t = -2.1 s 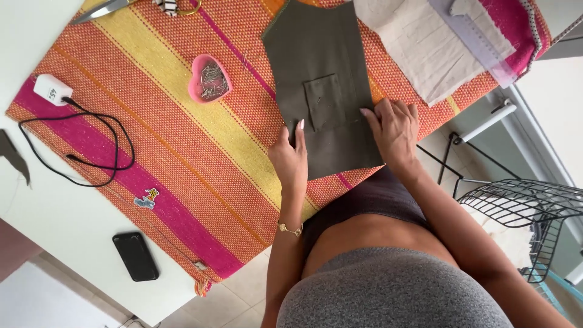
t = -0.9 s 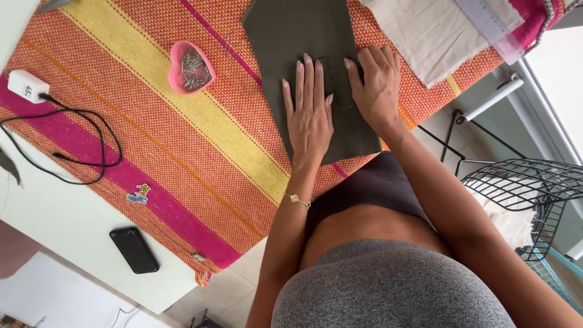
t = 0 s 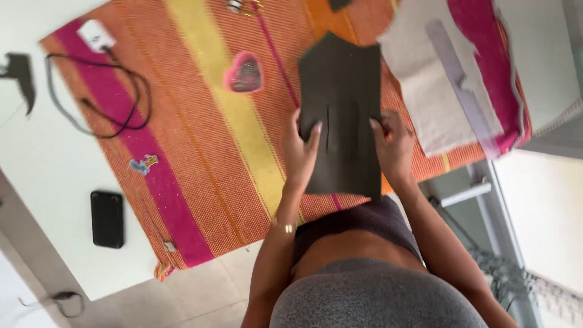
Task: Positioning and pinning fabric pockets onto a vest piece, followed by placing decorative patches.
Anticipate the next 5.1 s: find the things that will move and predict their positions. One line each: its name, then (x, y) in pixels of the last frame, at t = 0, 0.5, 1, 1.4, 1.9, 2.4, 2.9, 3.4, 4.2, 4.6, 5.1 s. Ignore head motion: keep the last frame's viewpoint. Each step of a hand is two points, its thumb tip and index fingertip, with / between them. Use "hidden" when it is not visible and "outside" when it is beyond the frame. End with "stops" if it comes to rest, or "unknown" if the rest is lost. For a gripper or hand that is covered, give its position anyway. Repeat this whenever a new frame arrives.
olive green vest panel with pocket: (341, 114) (244, 156) (244, 156) (244, 156) (244, 156) (244, 156) (244, 156) (244, 156) (307, 95) (311, 95) (314, 95)
pink heart-shaped pin dish: (244, 73) (244, 73) (244, 73) (244, 73) (244, 73) (244, 73) (244, 73) (228, 57) (237, 65) stops
left hand: (317, 127)/(294, 109) (209, 184)/(177, 180) (193, 191)/(176, 183) (197, 190)/(179, 182) (199, 189)/(181, 180) (200, 187)/(183, 178) (197, 187)/(182, 178) (193, 187)/(179, 180) (276, 118)/(258, 101) (322, 120)/(320, 98) (335, 125)/(334, 114)
right hand: (371, 123)/(377, 122) (292, 92)/(296, 83) (287, 69)/(291, 69) (278, 85)/(282, 66) (259, 70)/(263, 65) (297, 75)/(297, 56) (246, 67)/(249, 56) (237, 79)/(234, 42) (339, 81)/(345, 69) (349, 125)/(348, 121) (351, 129)/(342, 123)

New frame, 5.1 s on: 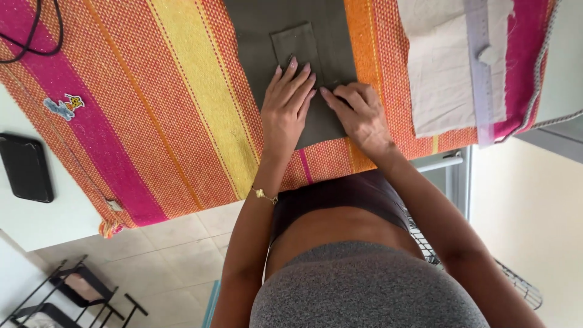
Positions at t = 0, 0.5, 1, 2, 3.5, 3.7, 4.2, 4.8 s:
left hand: (316, 89)/(316, 75) (314, 89)/(318, 80) (319, 95)/(322, 83) (285, 114)/(301, 89) (280, 102)/(296, 86) (281, 103)/(296, 88) (280, 109)/(298, 91) (270, 70)/(233, 34)
right hand: (334, 98)/(324, 89) (337, 98)/(324, 89) (336, 109)/(325, 91) (340, 107)/(325, 87) (314, 113)/(302, 102) (313, 111)/(302, 101) (329, 105)/(323, 84) (335, 72)/(344, 32)

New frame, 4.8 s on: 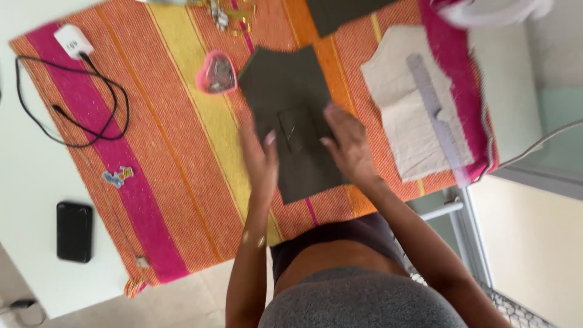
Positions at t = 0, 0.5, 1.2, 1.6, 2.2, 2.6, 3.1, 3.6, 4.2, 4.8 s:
olive green vest panel with pocket: (295, 120) (289, 131) (244, 176) (236, 183) stops
olive green vest panel with pocket: (346, 9) outside (307, 140) (309, 137) (314, 137) (309, 142) (308, 142) (304, 153) stops
left hand: (274, 139)/(246, 117) (277, 150)/(268, 164) (236, 195)/(222, 179) (240, 208)/(220, 193) (246, 220)/(219, 211) (243, 224)/(218, 212) (295, 191)/(285, 192) (290, 187)/(291, 197) (386, 256)/(390, 238) (225, 238)/(229, 225)
right hand: (323, 137)/(326, 109) (332, 3)/outside (314, 223)/(301, 190) (353, 142)/(372, 125) (363, 167)/(368, 162) (359, 168)/(376, 174) (365, 164)/(371, 165) (414, 195)/(418, 200) (381, 227)/(380, 225) (388, 194)/(387, 190)

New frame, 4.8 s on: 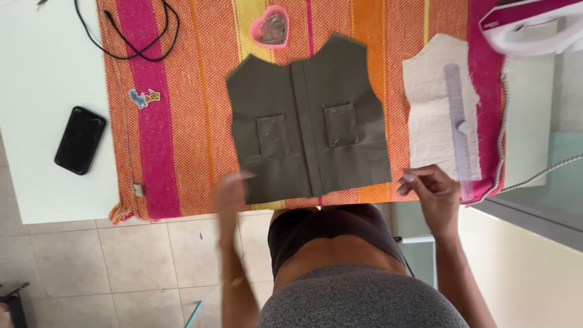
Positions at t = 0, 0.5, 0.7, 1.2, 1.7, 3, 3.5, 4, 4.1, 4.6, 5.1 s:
left hand: (232, 184)/(240, 174) outside (48, 279)/(44, 275) (364, 221)/(362, 219) (305, 204)/(305, 202) (43, 302)/(19, 300) (291, 182)/(306, 218) (274, 164)/(294, 187) (232, 160)/(255, 183) (241, 115)/(235, 114) (266, 119)/(261, 116)
right hand: (404, 176)/(405, 173) (430, 148)/(430, 144) (423, 149)/(421, 147) (396, 202)/(393, 204) (372, 200)/(368, 199) unknown

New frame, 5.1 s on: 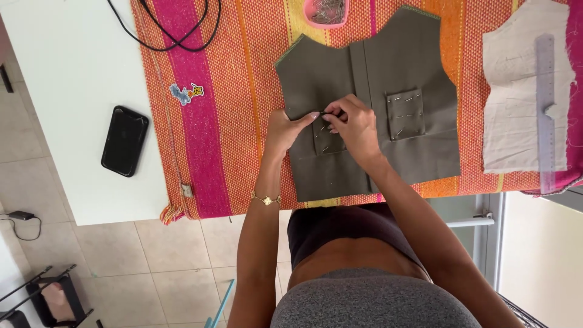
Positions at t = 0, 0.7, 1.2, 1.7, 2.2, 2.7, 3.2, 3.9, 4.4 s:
left hand: (316, 113)/(308, 108) (314, 120)/(304, 114) (313, 114)/(305, 111) (319, 110)/(311, 109) (319, 111)/(312, 104) (322, 116)/(312, 108) (312, 111)/(300, 103) (329, 141)/(329, 116) (346, 136)/(336, 107)
right hand: (326, 115)/(328, 111) (332, 112)/(330, 116) (332, 116)/(334, 119) (329, 118)/(330, 119) (327, 118)/(330, 121) (328, 119)/(330, 122) (326, 121)/(331, 116) (332, 138)/(332, 112) (338, 137)/(333, 111)

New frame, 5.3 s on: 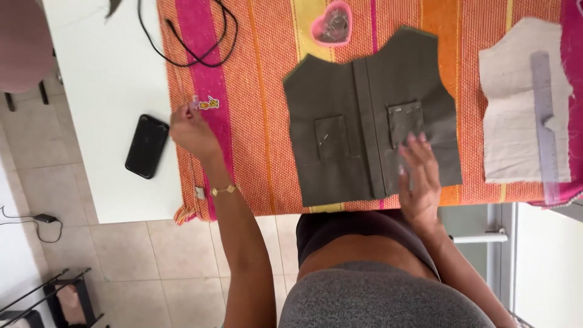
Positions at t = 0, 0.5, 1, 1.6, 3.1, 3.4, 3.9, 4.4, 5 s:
blue and white zebra patch: (194, 106) (334, 148) stops
yellow giraffe patch: (210, 103) (210, 103) (210, 103) (209, 100) (408, 137) stops
left hand: (198, 104)/(193, 109) (329, 149)/(327, 149) (273, 138)/(268, 137) (204, 101)/(200, 102) (403, 130)/(398, 129) (395, 129)/(372, 125) (212, 231)/(212, 240) (378, 169)/(376, 163) (377, 183)/(368, 188)
right hand: (400, 167)/(396, 147) (383, 162)/(375, 154) (407, 167)/(397, 159) (461, 161)/(450, 150) (404, 144)/(416, 141) (406, 140)/(416, 139) (487, 171)/(490, 164) (423, 161)/(424, 175) (378, 70)/(370, 55)

